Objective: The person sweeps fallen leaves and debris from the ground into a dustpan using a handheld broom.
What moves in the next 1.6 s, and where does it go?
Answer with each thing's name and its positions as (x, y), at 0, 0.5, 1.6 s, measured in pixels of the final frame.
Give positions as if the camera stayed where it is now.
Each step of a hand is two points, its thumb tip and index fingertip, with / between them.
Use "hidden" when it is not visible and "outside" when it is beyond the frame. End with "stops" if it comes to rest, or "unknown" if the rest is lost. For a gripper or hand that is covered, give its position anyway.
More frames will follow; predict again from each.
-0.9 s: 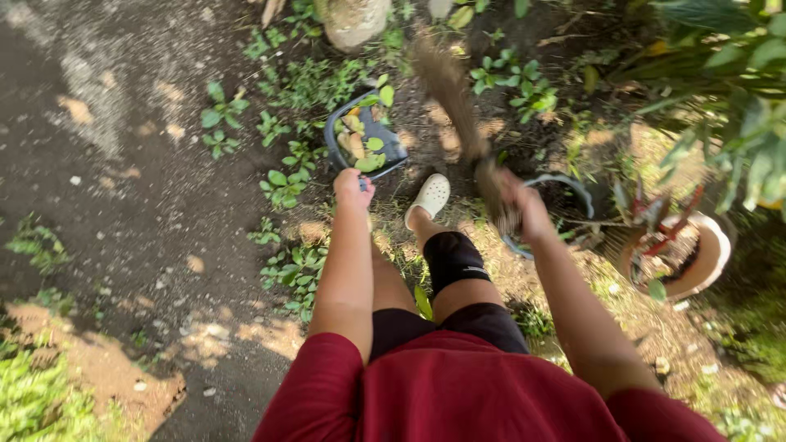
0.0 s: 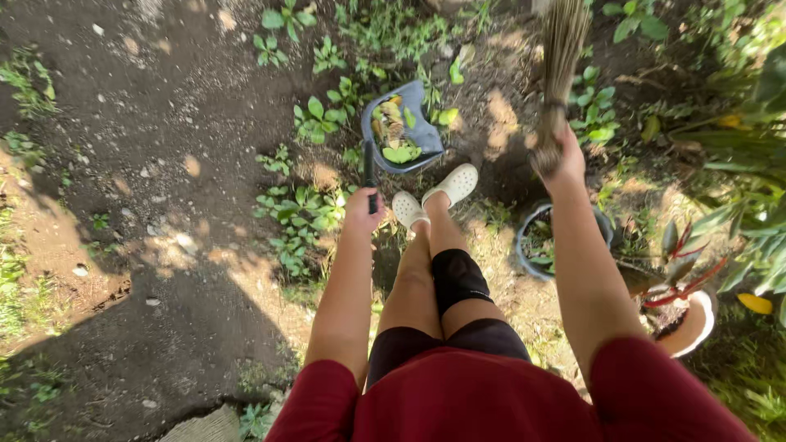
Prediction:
dark gray dustpan with long handle: (400, 129) (369, 160) (357, 165)
brown stick broom: (559, 74) (450, 203) (423, 156)
green fallen leaves: (450, 115) (379, 136) (367, 180)
left hand: (372, 189)/(372, 191) (364, 183)/(366, 184) (334, 209)/(340, 209)
right hand: (557, 135)/(555, 124) (513, 248)/(507, 233) (446, 218)/(441, 214)

